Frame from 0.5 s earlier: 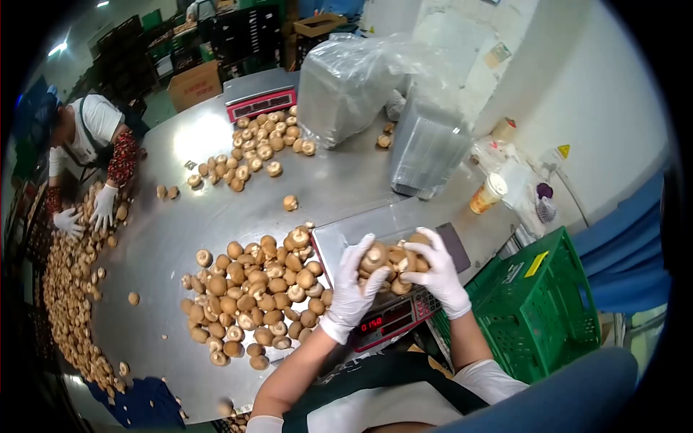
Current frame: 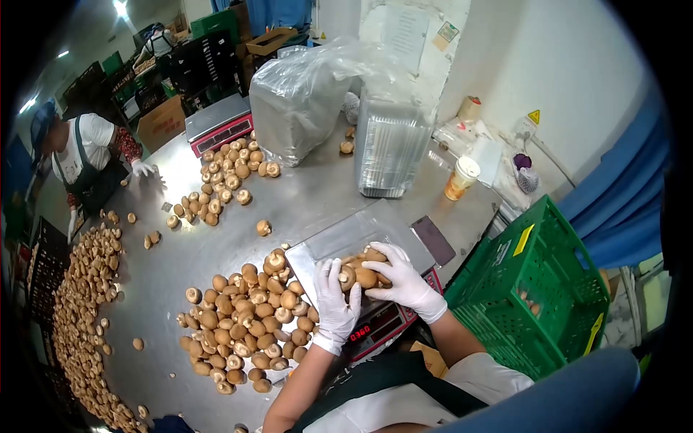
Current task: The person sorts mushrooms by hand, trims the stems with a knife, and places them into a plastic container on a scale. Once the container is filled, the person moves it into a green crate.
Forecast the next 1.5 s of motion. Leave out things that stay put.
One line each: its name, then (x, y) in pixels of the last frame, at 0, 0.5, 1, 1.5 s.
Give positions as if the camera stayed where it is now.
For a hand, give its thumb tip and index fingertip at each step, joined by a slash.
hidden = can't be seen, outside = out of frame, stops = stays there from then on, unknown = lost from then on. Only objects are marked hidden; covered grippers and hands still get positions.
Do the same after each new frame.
large brown mushroom: (375, 257) (374, 267) (381, 269) (257, 343)
brown mushroom with white stem: (346, 278) (331, 280) stops
left hand: (354, 284)/(337, 261) (349, 299)/(310, 266) outside/(145, 398) outside
right hand: (371, 291)/(365, 264) (381, 280)/(374, 255) (370, 283)/(376, 250) (269, 349)/(253, 332)

